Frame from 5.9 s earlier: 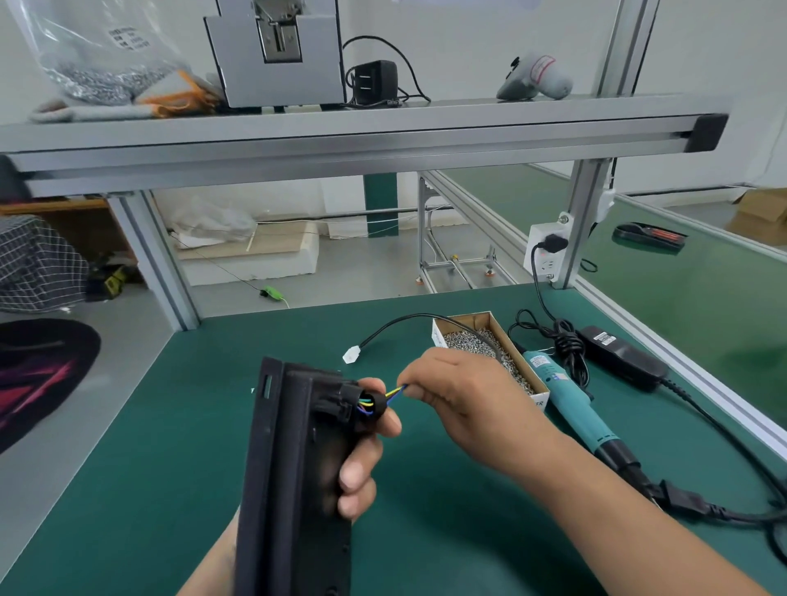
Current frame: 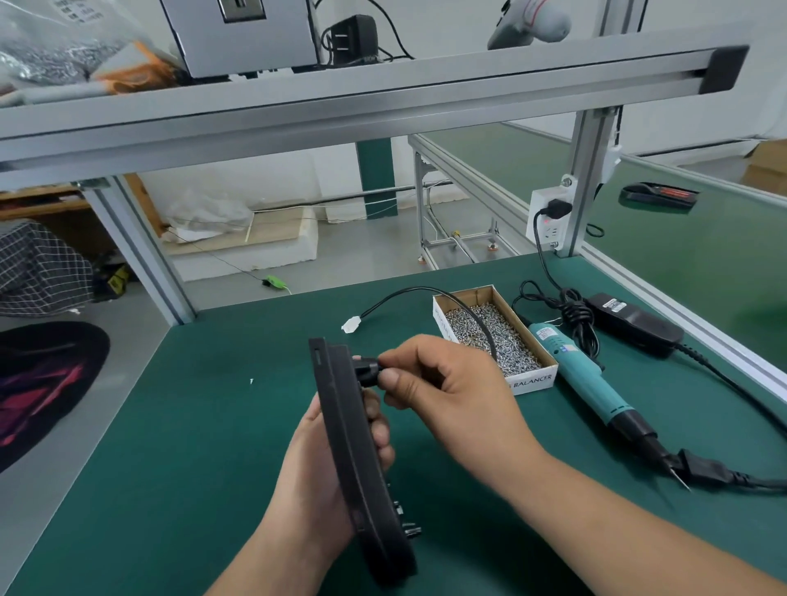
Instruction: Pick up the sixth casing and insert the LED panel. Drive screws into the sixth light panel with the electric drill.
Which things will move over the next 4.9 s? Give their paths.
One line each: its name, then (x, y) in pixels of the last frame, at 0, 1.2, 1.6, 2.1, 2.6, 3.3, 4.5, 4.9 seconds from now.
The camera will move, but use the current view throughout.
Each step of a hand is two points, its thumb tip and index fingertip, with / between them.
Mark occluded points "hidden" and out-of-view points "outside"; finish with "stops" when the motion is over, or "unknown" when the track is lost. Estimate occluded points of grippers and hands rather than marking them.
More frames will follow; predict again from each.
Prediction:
black light casing with LED panel: (359, 461) (388, 418) (394, 442) (403, 458) (396, 458) (389, 473) stops
teal electric screwdriver: (596, 391) (596, 391) (596, 391) (596, 391) (597, 389) (650, 321) (535, 311) (452, 372)
left hand: (355, 397)/(369, 396) (361, 386)/(345, 360) (358, 375)/(349, 360) (362, 400)/(356, 395) (355, 400)/(345, 369) (485, 351)/(502, 360) (376, 419)/(383, 403) (402, 442)/(392, 429)
right hand: (383, 380)/(381, 378) (390, 383)/(378, 352) (393, 373)/(385, 338) (514, 325)/(532, 319) (562, 388)/(584, 380) (610, 302)/(582, 304) (521, 246)/(524, 253) (492, 291)/(491, 300)

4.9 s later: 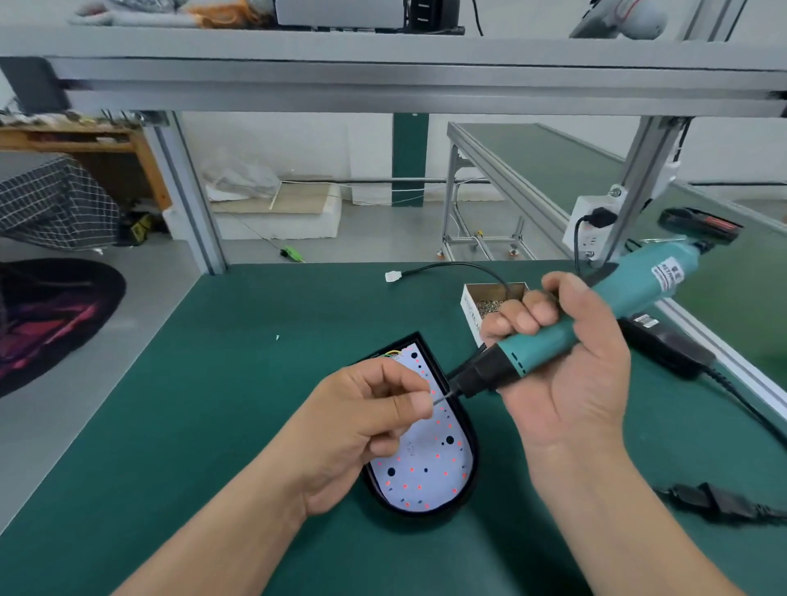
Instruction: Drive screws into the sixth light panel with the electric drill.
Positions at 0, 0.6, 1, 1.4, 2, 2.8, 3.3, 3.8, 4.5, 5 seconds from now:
teal electric screwdriver: (578, 316) (608, 313) (611, 313) (608, 313) (601, 310) (568, 319) (560, 330) (516, 360) (504, 391) (479, 426)
small silver screw: hidden (441, 398) (440, 399) (440, 396) (439, 394) (439, 395) (438, 412) (432, 463) (436, 484) (432, 492)
left hand: (434, 412)/(425, 398) (432, 418)/(432, 401) (436, 420)/(432, 401) (433, 416)/(430, 399) (433, 411)/(427, 394) (430, 404)/(431, 380) (359, 351)/(344, 362) (391, 377)/(346, 387) (387, 384)/(368, 394) (387, 385)/(369, 394)
right hand: (547, 280)/(546, 288) (554, 277)/(549, 279) (563, 276)/(561, 283) (557, 275)/(557, 284) (559, 267)/(554, 286) (530, 286)/(534, 274) (524, 290)/(529, 281) (478, 325)/(476, 301) (486, 350)/(484, 324) (451, 365)/(461, 356)

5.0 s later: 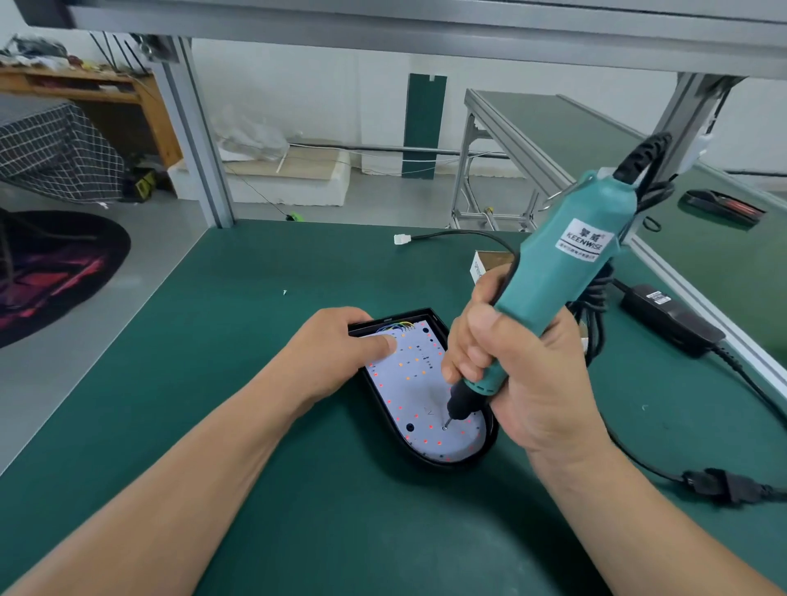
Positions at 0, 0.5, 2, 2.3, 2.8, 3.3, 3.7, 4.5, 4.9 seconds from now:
black light casing with LED panel: (422, 390) (436, 385) (448, 423) (450, 416) (447, 422) stops
teal electric screwdriver: (541, 292) (564, 284) (487, 331) (491, 328) (499, 325) (528, 310) (651, 273) (626, 279) (609, 278)
small silver screw: (444, 426) (460, 419) (478, 458) stops
left hand: (394, 341)/(375, 350) (398, 340)/(371, 355) (416, 356)/(388, 368) (414, 326)/(392, 363) (317, 281)/(330, 284) (407, 324)/(426, 318) (443, 358)/(459, 355) (445, 369)/(467, 363) (438, 372)/(460, 366)
right hand: (465, 315)/(476, 307) (506, 292)/(489, 273) (461, 356)/(493, 342) (457, 350)/(495, 341) (476, 341)/(501, 336) (491, 311)/(502, 314) (642, 230)/(625, 229) (610, 239)/(598, 244) (591, 243)/(583, 250)

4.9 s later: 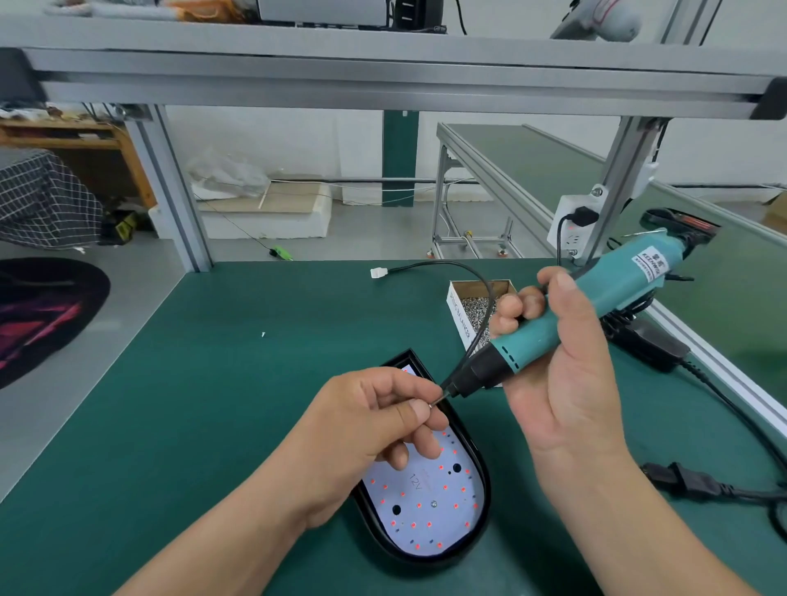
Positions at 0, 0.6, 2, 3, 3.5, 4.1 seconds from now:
teal electric screwdriver: (566, 310) (570, 318) (536, 300) (490, 296) (549, 304) (556, 305)
left hand: (415, 410)/(434, 402) (376, 349)/(378, 361) (404, 399)/(359, 405) (407, 400)/(357, 404) (324, 360)/(345, 343) (396, 356)/(403, 365)
right hand: (546, 277)/(540, 284) (566, 274)/(550, 289) (485, 293)/(494, 298) (437, 312)/(434, 291) (519, 281)/(512, 278) (533, 275)/(527, 272)

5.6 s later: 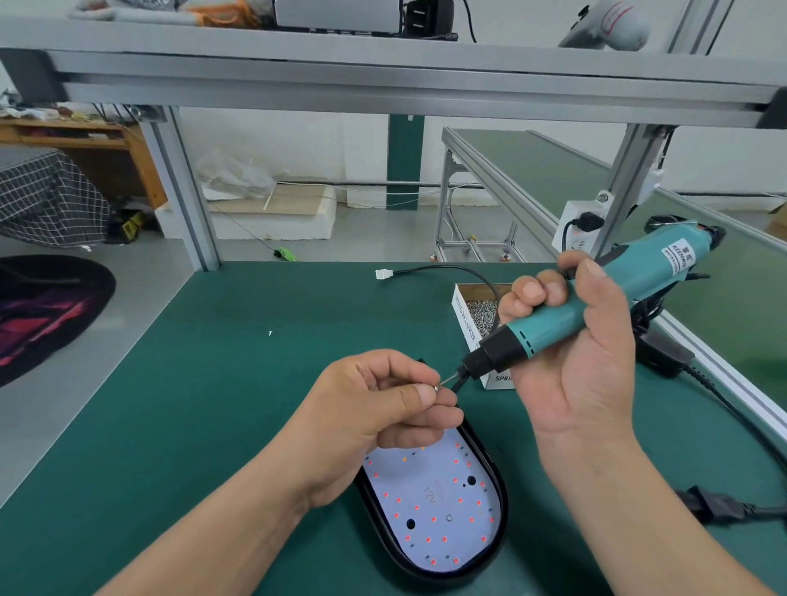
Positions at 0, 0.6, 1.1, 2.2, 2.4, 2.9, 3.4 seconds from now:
black light casing with LED panel: (428, 480) (428, 480) (428, 480) (451, 473) (449, 473) stops
teal electric screwdriver: (588, 299) (586, 299) (569, 307) (510, 325) (503, 325) (496, 324) (478, 326)
small silver screw: (437, 387) (435, 388) (433, 388) (395, 444) (392, 451) (390, 454) (384, 460)
left hand: (429, 392)/(436, 385) (432, 393)/(437, 383) (422, 396)/(430, 378) (393, 424)/(394, 438) (391, 428)/(395, 442) (391, 426)/(393, 443) (383, 426)/(397, 439)
right hand: (565, 265)/(558, 266) (558, 268)/(552, 264) (550, 272)/(542, 278) (462, 311)/(464, 305) (455, 318)/(459, 313) (439, 328)/(444, 320) (412, 345)/(410, 329)

